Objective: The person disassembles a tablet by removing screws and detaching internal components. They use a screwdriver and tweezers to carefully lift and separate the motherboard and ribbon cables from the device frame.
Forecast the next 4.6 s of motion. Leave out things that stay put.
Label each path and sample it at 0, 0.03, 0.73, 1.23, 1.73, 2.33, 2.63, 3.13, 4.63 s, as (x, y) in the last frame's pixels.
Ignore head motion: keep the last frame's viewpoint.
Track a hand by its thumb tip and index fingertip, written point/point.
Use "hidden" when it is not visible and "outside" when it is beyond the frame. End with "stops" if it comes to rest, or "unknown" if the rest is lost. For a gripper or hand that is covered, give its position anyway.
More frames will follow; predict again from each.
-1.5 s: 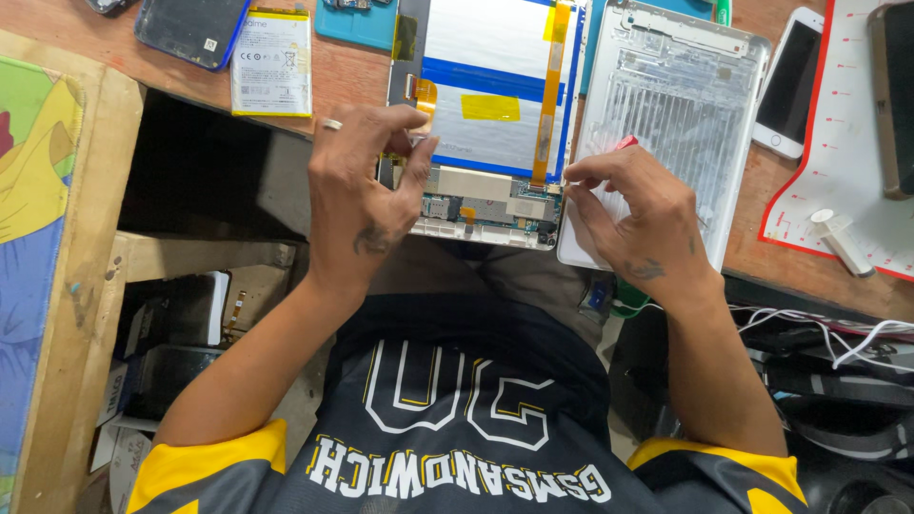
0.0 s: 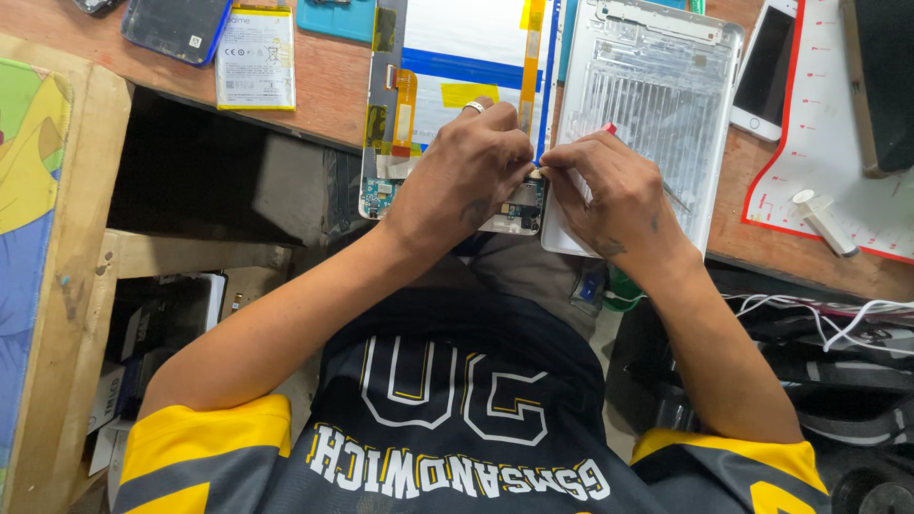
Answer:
left hand: (535, 166)/(521, 165) (535, 165)/(521, 165) (530, 171)/(520, 165) (534, 169)/(517, 167) (534, 171)/(516, 172) (533, 170)/(510, 170) (535, 168)/(510, 167) (539, 165)/(514, 162) (483, 222)/(474, 164)
right hand: (549, 169)/(552, 157) (549, 169)/(552, 157) (545, 171)/(551, 161) (548, 170)/(553, 161) (545, 172)/(550, 163) (546, 170)/(547, 163) (544, 168)/(550, 161) (551, 163)/(553, 148) (532, 229)/(554, 174)

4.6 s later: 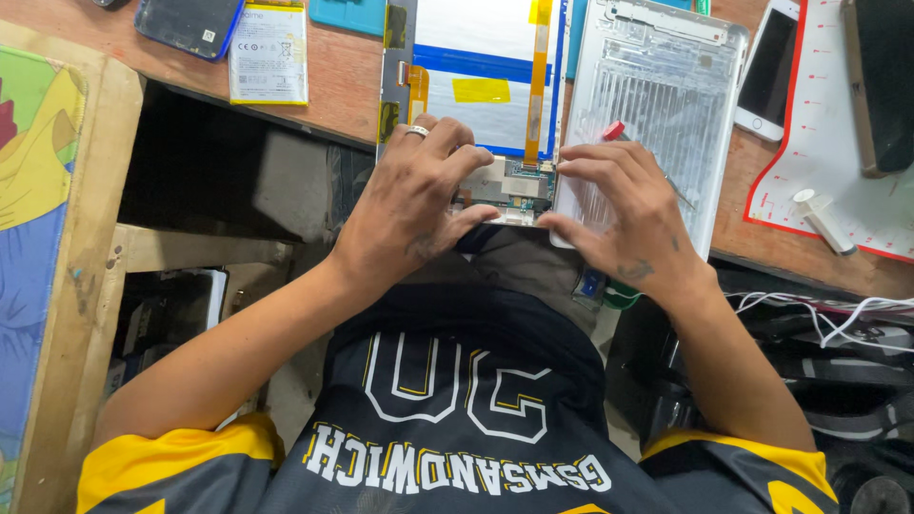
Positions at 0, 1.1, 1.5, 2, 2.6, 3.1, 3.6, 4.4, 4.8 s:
red-capped precision screwdriver: (650, 167) (650, 167) (650, 167) (644, 174) (580, 107) stops
silver tablet back cover: (653, 123) (668, 112) stops
left hand: (492, 215)/(484, 157) (508, 204)/(506, 158) (502, 208)/(513, 154) (500, 206)/(492, 177) (502, 202)/(497, 169) (501, 206)/(502, 168) (509, 222)/(506, 165) (512, 211)/(497, 173) (511, 214)/(495, 175)
right hand: (540, 223)/(564, 168) (550, 221)/(554, 192) (552, 217)/(559, 193) (629, 188)/(642, 173) (564, 199)/(556, 183) (560, 204)/(551, 185) (545, 216)/(551, 196) (549, 161)/(561, 145) (540, 162)/(557, 147)

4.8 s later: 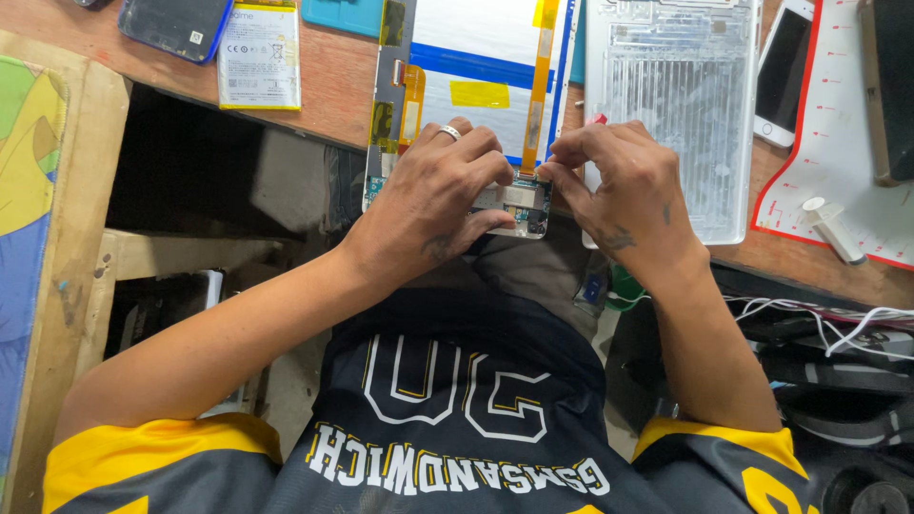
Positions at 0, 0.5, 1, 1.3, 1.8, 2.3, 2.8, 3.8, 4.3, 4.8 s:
red-capped precision screwdriver: (601, 121) (601, 121) (601, 121) (601, 121) (601, 121) (601, 121) (601, 121) (623, 131) (635, 96) (601, 74)
left hand: (514, 225)/(497, 185) (515, 225)/(499, 179) (480, 228)/(466, 158) (449, 204)/(436, 149) (400, 149)/(408, 118) (424, 195)/(409, 152) (423, 225)/(411, 154) (423, 220)/(408, 160) stops
right hand: (544, 170)/(562, 157) (548, 171)/(561, 165) (545, 170)/(561, 167) (546, 168)/(562, 169) (524, 172)/(537, 155) (606, 152)/(618, 136) (546, 205)/(551, 178) (636, 176)/(644, 130) (651, 147)/(667, 120) unknown

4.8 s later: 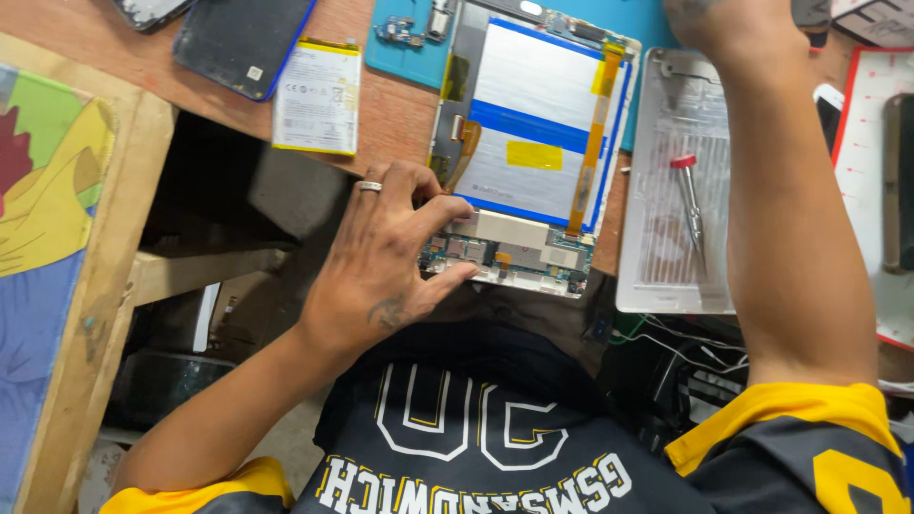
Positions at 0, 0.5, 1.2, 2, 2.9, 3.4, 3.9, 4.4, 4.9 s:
metal tweezers: hidden hidden (630, 241) (583, 225) (585, 226) (576, 225) stops

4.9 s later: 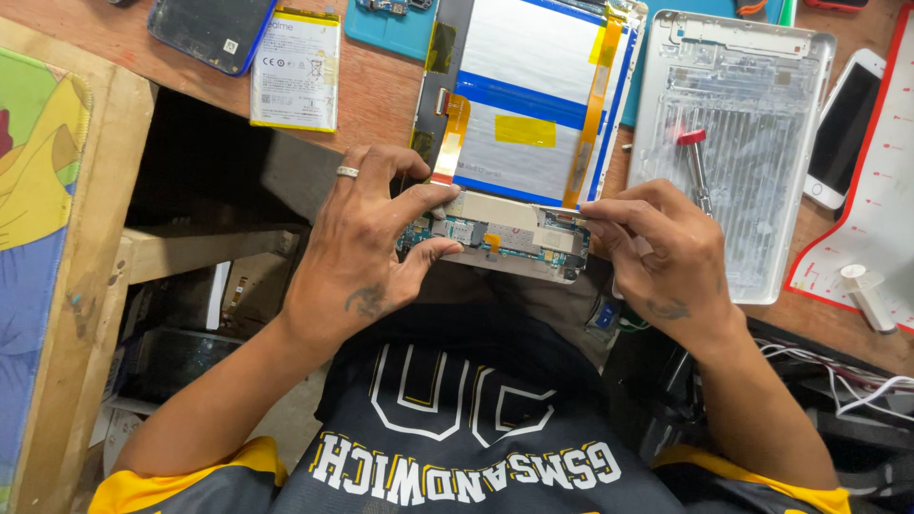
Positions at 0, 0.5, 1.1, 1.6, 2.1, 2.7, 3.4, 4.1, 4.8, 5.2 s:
metal tweezers: (570, 210) (565, 207) (561, 207) (574, 215) (573, 215) (590, 220) (619, 195) (549, 280) (547, 277) (574, 207)
right hand: (598, 222)/(589, 203) (599, 221)/(590, 207) (598, 220)/(584, 206) (599, 230)/(600, 213) (601, 234)/(598, 215) (607, 232)/(603, 214) (600, 217)/(607, 191) (558, 229)/(527, 206) (548, 220)/(551, 212) (604, 227)/(585, 191)

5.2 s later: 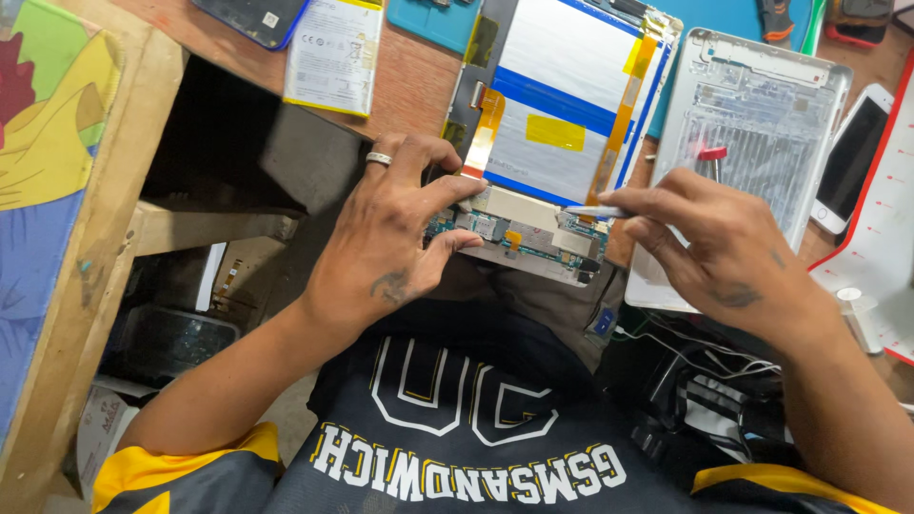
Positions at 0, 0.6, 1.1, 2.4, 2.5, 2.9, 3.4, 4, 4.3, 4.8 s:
metal tweezers: (600, 211) (588, 212) (584, 213) (590, 220) (588, 216) (598, 223) (610, 226) (651, 250) (647, 298) (610, 281)
left hand: (475, 241)/(477, 186) (478, 240)/(479, 183) (476, 239)/(478, 187) (475, 236)/(476, 184) (473, 235)/(477, 183) (472, 238)/(477, 184) (472, 235)/(474, 182) (544, 230)/(568, 226) (537, 241)/(552, 235) (539, 209)/(568, 202)
right hand: (628, 234)/(613, 196) (615, 237)/(611, 211) (614, 236)/(600, 211) (621, 231)/(618, 218) (619, 232)/(617, 217) (604, 230)/(606, 217) (618, 235)/(631, 224) (638, 260)/(652, 244) (631, 303)/(643, 289) (593, 296)/(614, 273)

